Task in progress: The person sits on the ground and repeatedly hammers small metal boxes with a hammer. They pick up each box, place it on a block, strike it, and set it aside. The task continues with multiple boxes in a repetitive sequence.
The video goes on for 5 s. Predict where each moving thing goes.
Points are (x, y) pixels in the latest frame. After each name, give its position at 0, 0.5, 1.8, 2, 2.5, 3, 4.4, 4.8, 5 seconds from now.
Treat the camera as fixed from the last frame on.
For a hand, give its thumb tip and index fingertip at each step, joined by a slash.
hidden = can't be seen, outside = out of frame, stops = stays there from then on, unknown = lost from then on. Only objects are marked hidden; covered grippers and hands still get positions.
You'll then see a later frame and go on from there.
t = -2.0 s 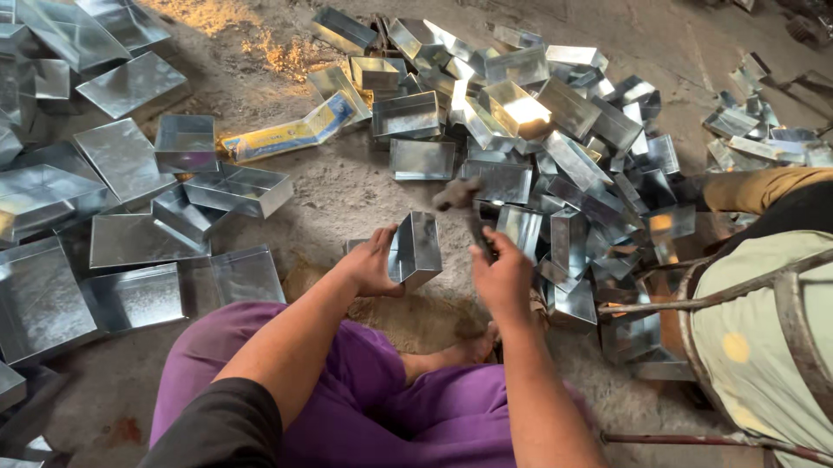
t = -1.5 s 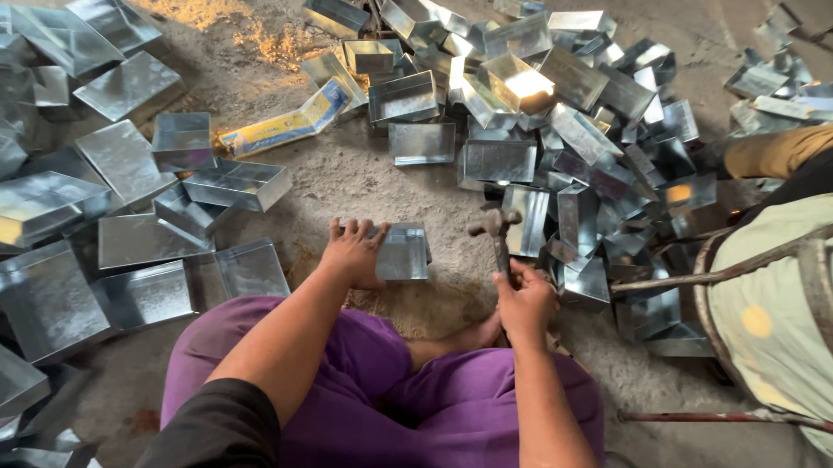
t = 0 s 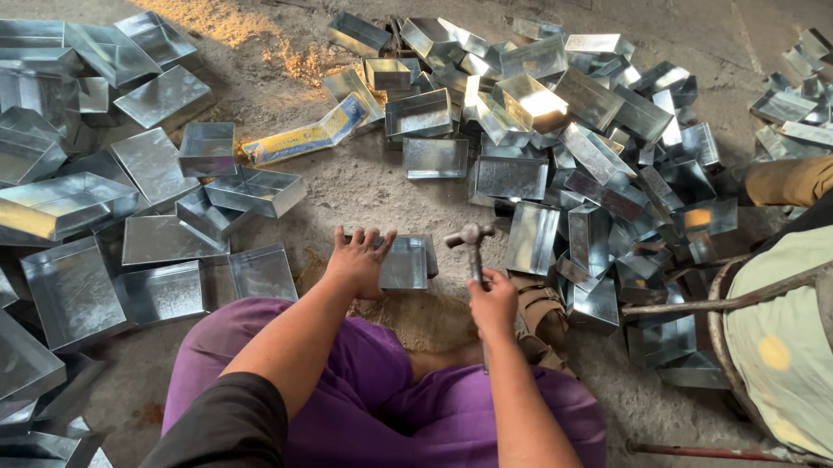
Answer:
ball-peen hammer: (475, 263) (498, 246) (460, 247) (447, 251) (473, 251) (485, 278) (450, 271) (445, 249) (456, 244)
shallow metal box: (397, 261) (415, 252) (395, 265) (394, 263) (384, 263) (384, 263) (385, 253) stops
left hand: (381, 299)/(392, 226) (402, 300)/(394, 217) (375, 301)/(392, 232) (371, 298)/(393, 230) (397, 243)/(364, 183) (388, 238)/(355, 191) (369, 285)/(384, 215) (373, 293)/(386, 221) (371, 292)/(379, 221)
right hand: (467, 280)/(478, 269) (493, 275)/(504, 262) (466, 269)/(474, 258) (457, 277)/(463, 263) (473, 273)/(484, 257) (479, 277)/(479, 277) (461, 289)/(464, 270) (454, 269)/(461, 252) (454, 271)/(464, 256)

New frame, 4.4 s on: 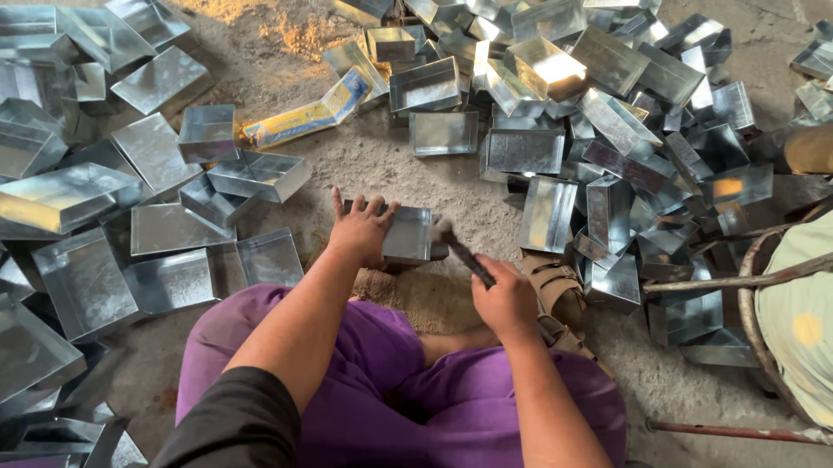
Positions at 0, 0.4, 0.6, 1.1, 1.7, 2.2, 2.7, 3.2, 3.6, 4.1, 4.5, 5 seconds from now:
ball-peen hammer: (462, 254) (457, 231) (469, 224) (441, 240) (449, 250) (450, 238) (468, 255) (464, 252) (533, 212) (521, 234) (450, 247) (455, 246)
shallow metal box: (397, 234) (395, 236) (393, 233) (426, 287) hidden hidden hidden (714, 207) stops
shallow metal box: (85, 282) (85, 282) (85, 282) (85, 282) (85, 282) (85, 282) (85, 282) (331, 184) (381, 213) (383, 206) (378, 214) (375, 218)
left hand: (381, 267)/(395, 196) (385, 275)/(397, 202) (382, 274)/(390, 202) (420, 325)/(469, 243) (358, 298)/(362, 246) (254, 271)/(229, 262) (219, 289)/(209, 290) (303, 208)/(306, 191) (340, 247)/(346, 240) (376, 246)/(366, 177) (372, 251)/(370, 184) (372, 260)/(364, 190)
right hand: (474, 271)/(476, 252) (467, 251)/(474, 234) (467, 253)/(477, 237) (440, 272)/(440, 268) (454, 289)/(460, 276) (458, 282)/(463, 267) (460, 281)/(468, 274) (465, 269)/(467, 272) (503, 282)/(507, 254) (497, 283)/(504, 272) (463, 297)/(470, 281) (460, 298)/(464, 286)

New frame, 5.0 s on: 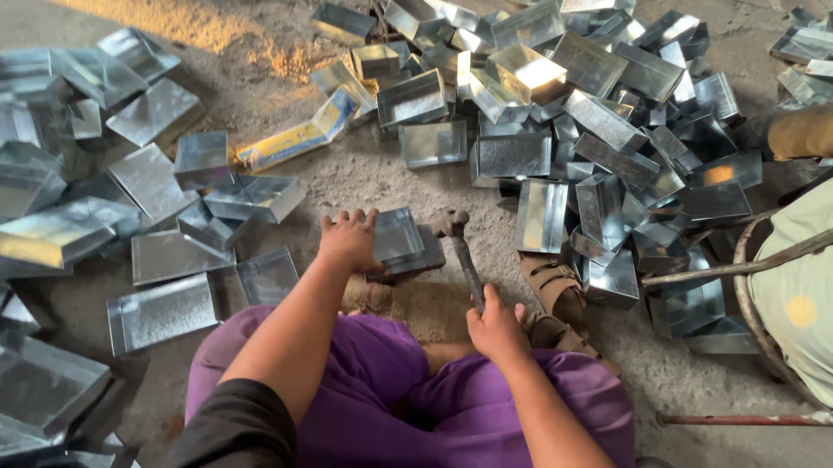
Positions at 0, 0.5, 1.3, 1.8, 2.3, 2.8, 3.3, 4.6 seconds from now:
ball-peen hammer: (465, 257) (472, 271) (696, 279) (465, 254) (643, 219) (447, 223) (512, 230) (449, 266)
shallow metal box: (385, 238) (395, 253) (392, 221) (386, 237) (428, 239) (421, 238) (380, 233) (387, 239)
left hand: (384, 277)/(372, 208) (385, 231)/(386, 231) (396, 224)/(412, 210) (397, 232)/(406, 229) (411, 229)/(411, 215) (406, 233)/(410, 212) (393, 226)/(406, 217) (384, 281)/(384, 205)
right hand: (474, 310)/(477, 297) (477, 314)/(483, 320) (594, 325)/(606, 293) (480, 292)/(486, 291) (577, 299)/(581, 281) (463, 278)/(469, 262) (502, 288)/(506, 277) (465, 303)/(473, 291)

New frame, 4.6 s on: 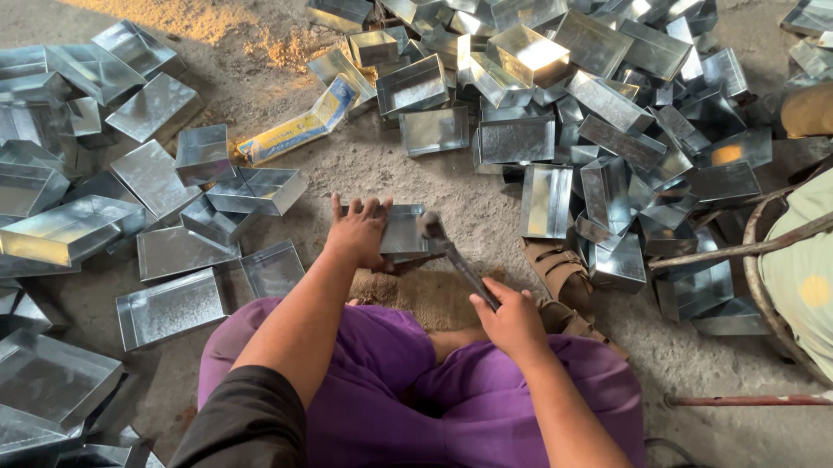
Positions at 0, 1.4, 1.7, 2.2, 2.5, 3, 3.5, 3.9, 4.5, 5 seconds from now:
ball-peen hammer: (454, 256) (499, 241) (491, 242) (522, 213) (459, 243) (672, 207) (472, 213) (497, 221) (492, 229) (466, 252)
shallow metal box: (391, 230) (395, 227) (383, 232) (376, 231) (379, 232) (427, 231) (422, 234) (382, 229) (389, 230) (395, 227)
left hand: (389, 272)/(386, 196) (419, 208)/(384, 182) (365, 242)/(356, 180) (387, 220)/(392, 218) (388, 222)/(392, 216) (405, 225)/(405, 212) (404, 215)/(409, 203) (389, 221)/(400, 216) (405, 239)/(385, 194) (392, 266)/(384, 197)
right hand: (471, 292)/(479, 279) (483, 280)/(491, 293) (480, 286)/(485, 300) (524, 276)/(514, 285) (476, 287)/(480, 298) (601, 303)/(589, 275) (486, 268)/(485, 269) (498, 279)/(498, 292) (498, 278)/(499, 289) (484, 291)/(488, 289)

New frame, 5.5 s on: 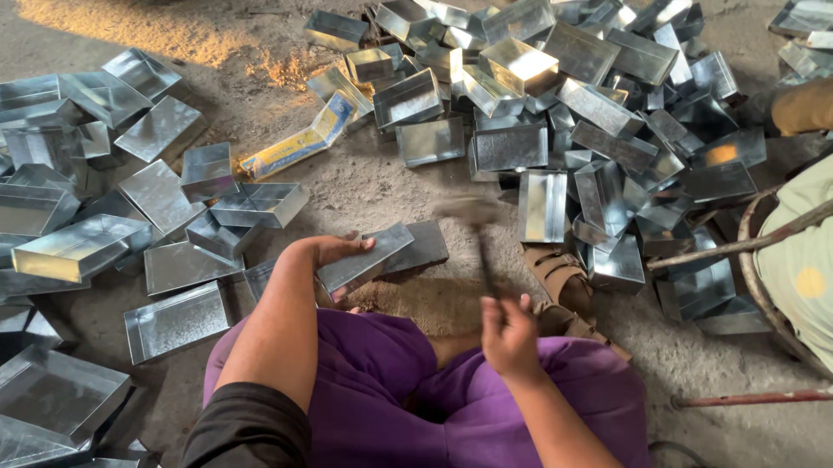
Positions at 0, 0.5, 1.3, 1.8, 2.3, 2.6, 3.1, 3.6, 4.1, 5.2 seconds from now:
ball-peen hammer: (483, 247) (474, 228) (488, 272) (481, 265) (439, 258) (438, 256) (430, 267) (423, 269) (452, 276) (476, 233)
shallow metal box: (366, 257) (375, 237) (379, 247) (375, 253) (379, 250) (356, 240) (577, 206) hidden hidden hidden
shallow metal box: (177, 321) (177, 321) (177, 321) (177, 321) (177, 321) (177, 321) (178, 320) (178, 318) (179, 317) (356, 225)
left hand: (374, 244)/(357, 234) (369, 277)/(369, 210) (386, 256)/(366, 211) (399, 286)/(378, 218) (382, 290)/(382, 218) (375, 278)/(355, 208) (543, 234)/(597, 167) (272, 256)/(234, 216) (240, 319)/(217, 293) (381, 249)/(384, 248)
right hand: (483, 297)/(478, 302) (487, 283)/(486, 289) (487, 285)/(484, 293) (475, 294)/(474, 297) (453, 296)/(462, 275) (442, 295)/(452, 286) (442, 308)/(452, 298) (430, 304)/(436, 304) (451, 305)/(458, 306) (473, 292)/(481, 288)

